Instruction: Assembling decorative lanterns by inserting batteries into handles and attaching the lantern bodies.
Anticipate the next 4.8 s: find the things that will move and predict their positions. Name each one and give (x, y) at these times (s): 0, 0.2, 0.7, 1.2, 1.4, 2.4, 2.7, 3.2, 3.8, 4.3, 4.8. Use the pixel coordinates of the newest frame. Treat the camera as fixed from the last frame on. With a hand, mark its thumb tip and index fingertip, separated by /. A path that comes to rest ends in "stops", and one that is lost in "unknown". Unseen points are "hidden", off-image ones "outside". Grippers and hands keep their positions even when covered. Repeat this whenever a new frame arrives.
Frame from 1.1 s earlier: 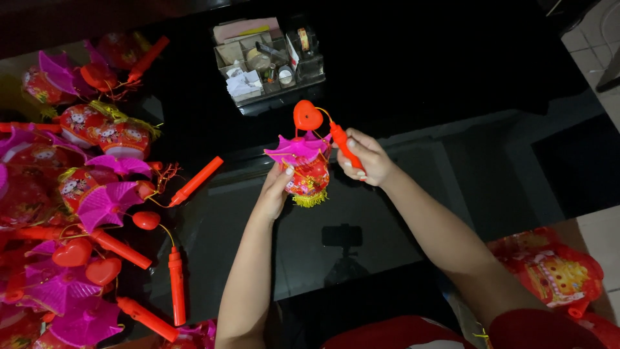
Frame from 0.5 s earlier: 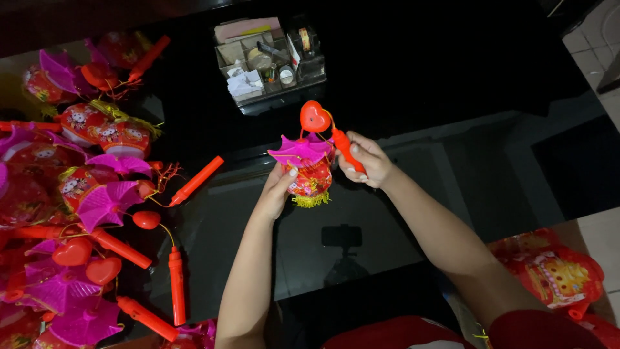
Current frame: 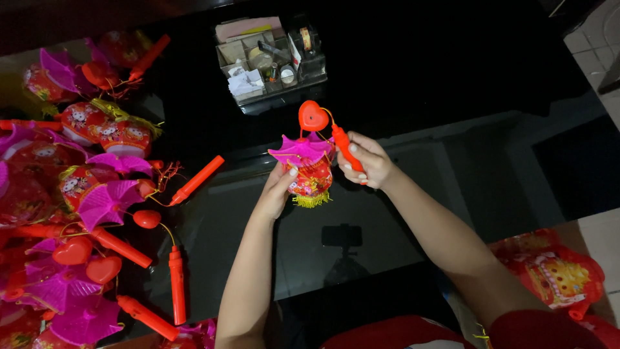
red lantern with pink roof, heart and red handle: (310, 167) (311, 170) (315, 182) (314, 183) (314, 185) (293, 194) (296, 198) (302, 170) (273, 162) (252, 175) (237, 186)
left hand: (297, 170)/(302, 152) (298, 177)/(305, 158) (308, 194)/(319, 168) (304, 194)/(316, 168) (304, 197)/(318, 172) (289, 195)/(300, 188) (305, 204)/(286, 183) (365, 178)/(363, 171) (336, 159)/(333, 143) (325, 160)/(320, 147) (330, 167)/(318, 158)
right hand: (351, 144)/(338, 148) (352, 145)/(341, 150) (348, 146)/(340, 152) (347, 152)/(338, 155) (352, 147)/(338, 159) (339, 175)/(317, 151) (341, 166)/(319, 149) (351, 147)/(332, 133) (349, 142)/(360, 175) (358, 155)/(350, 170) (364, 135)/(363, 150)

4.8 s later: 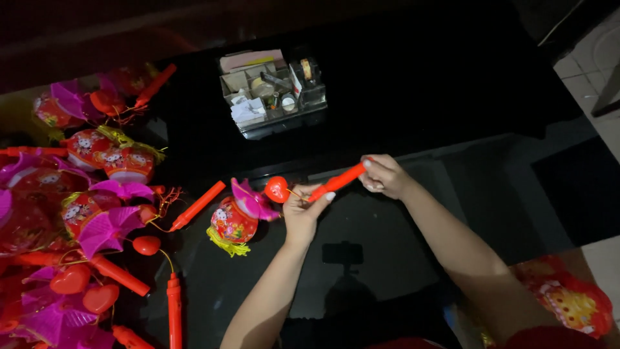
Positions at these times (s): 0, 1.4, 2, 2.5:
left hand: (331, 195)/(319, 186) (321, 190)/(314, 182) (318, 185)/(313, 182) (313, 185)/(308, 186)
right hand: (364, 163)/(364, 178) (359, 174)/(353, 165) (357, 180)/(349, 160) (351, 181)/(351, 175)

